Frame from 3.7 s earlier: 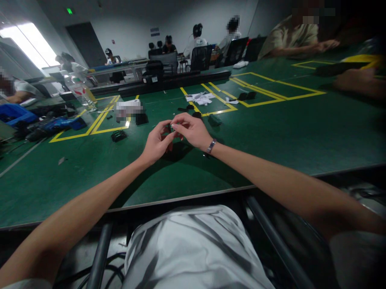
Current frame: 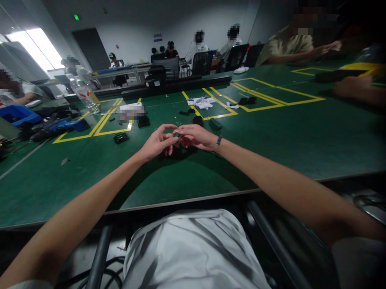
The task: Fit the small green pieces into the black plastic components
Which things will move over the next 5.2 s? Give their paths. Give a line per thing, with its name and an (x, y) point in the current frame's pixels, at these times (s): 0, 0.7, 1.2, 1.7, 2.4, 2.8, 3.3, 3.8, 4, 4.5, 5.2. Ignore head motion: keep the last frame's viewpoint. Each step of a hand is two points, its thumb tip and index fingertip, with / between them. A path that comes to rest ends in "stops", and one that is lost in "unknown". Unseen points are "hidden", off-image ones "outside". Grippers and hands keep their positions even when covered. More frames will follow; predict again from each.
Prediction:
right hand: (176, 132)/(176, 133) (177, 136)/(176, 140) (177, 137)/(175, 141) (176, 135)/(175, 138) (176, 137)/(174, 137) (175, 136)/(172, 136) (175, 136)/(173, 137) (175, 136)/(173, 137) (175, 137)/(173, 137) stops

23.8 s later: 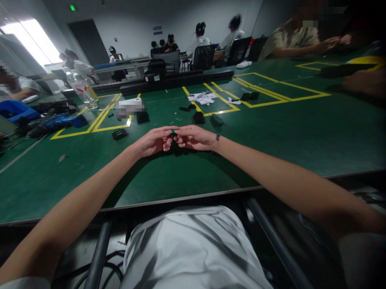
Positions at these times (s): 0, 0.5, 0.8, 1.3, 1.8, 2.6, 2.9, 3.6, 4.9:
right hand: (176, 133)/(174, 134) (176, 133)/(174, 134) (176, 133)/(175, 135) (176, 132)/(174, 134) (176, 132)/(174, 134) (176, 132)/(174, 134) (176, 132)/(173, 133) (176, 124)/(176, 128) (175, 124)/(176, 130)

